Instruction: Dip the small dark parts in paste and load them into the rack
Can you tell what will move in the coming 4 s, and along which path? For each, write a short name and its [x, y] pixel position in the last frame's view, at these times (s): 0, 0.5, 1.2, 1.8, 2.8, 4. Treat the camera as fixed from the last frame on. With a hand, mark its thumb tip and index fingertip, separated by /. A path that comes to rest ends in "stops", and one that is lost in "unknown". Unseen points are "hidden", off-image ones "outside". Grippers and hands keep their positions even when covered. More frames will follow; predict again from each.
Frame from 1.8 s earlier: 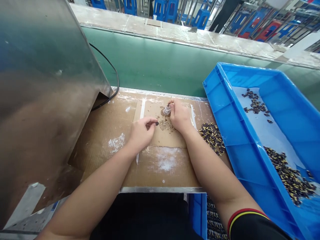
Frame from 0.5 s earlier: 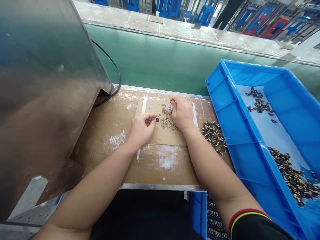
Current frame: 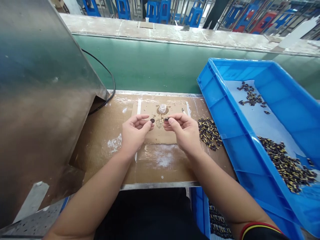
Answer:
small dark plastic part: [153, 121] [154, 122] [155, 123] [155, 123] [154, 123] [160, 123]
small black and gold part: [166, 119] [159, 122] [158, 123] [158, 123] [156, 123] [163, 123]
left hand: [153, 121]/[148, 117] [154, 124]/[149, 117] [156, 125]/[151, 117] [156, 126]/[150, 116] [156, 125]/[146, 113] [159, 129]/[162, 123]
right hand: [168, 117]/[167, 117] [161, 120]/[159, 121] [160, 122]/[160, 121] [160, 126]/[158, 123] [158, 129]/[156, 126] [163, 127]/[163, 123]

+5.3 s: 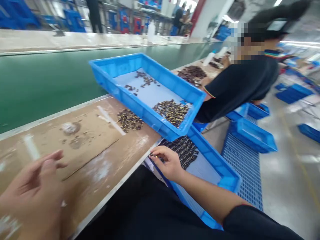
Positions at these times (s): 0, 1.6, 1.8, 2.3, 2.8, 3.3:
small dark plastic part: [151, 155] hidden [169, 159] [126, 187] [123, 198] [122, 204]
small black and gold part: [154, 156] hidden [171, 158] [128, 186] [125, 197] [124, 202]
right hand: [153, 157]/[153, 155] [193, 146]/[194, 150] [172, 158]/[174, 155] [131, 194]/[132, 183] [129, 201]/[128, 193] [124, 209]/[125, 197]

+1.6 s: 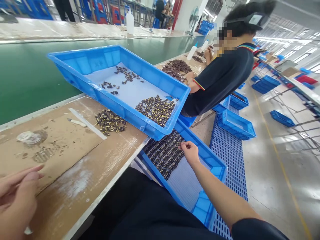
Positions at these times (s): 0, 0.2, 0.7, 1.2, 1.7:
small dark plastic part: hidden [155, 161] [99, 206] [94, 221] [92, 229]
small black and gold part: hidden [156, 160] [101, 204] [97, 219] [94, 226]
right hand: [180, 143]/[182, 147] [158, 160]/[159, 156] [106, 212]/[106, 200] [103, 222]/[101, 213] [95, 234]/[96, 219]

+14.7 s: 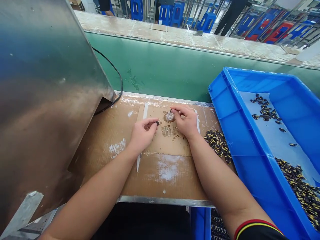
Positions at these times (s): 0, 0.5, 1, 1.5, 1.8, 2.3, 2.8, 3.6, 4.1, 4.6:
small dark plastic part: [158, 123] [157, 123] [159, 127] [164, 128] [165, 130] [169, 131] [166, 131] [167, 133] [169, 134] [170, 132]
small black and gold part: [171, 111] [172, 109] [171, 125] [170, 129] [170, 130] [174, 129] [178, 131] [171, 135] [171, 136] [173, 133]
left hand: [159, 124]/[159, 120] [158, 124]/[159, 119] [161, 127]/[159, 124] [167, 130]/[163, 127] [167, 129]/[163, 130] [168, 135]/[169, 132] [167, 132]/[164, 129] [167, 134]/[164, 134] [170, 136]/[167, 134] [171, 137]/[172, 132]
right hand: [174, 110]/[170, 108] [175, 109]/[171, 107] [174, 123]/[173, 120] [171, 131]/[171, 127] [171, 131]/[172, 128] [177, 130]/[177, 128] [179, 132]/[177, 127] [173, 141]/[173, 135] [173, 140]/[171, 136] [176, 138]/[173, 134]

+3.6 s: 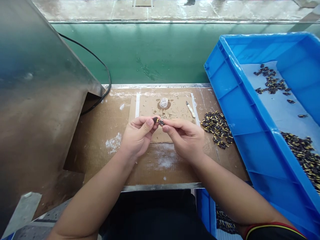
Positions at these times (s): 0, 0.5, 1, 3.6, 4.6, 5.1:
left hand: [155, 121]/[153, 122] [160, 123]/[157, 122] [162, 124]/[162, 119] [161, 124]/[161, 118] outside unknown
right hand: [164, 128]/[162, 122] [164, 127]/[160, 123] [167, 124]/[163, 121] [265, 228]/[263, 230] unknown

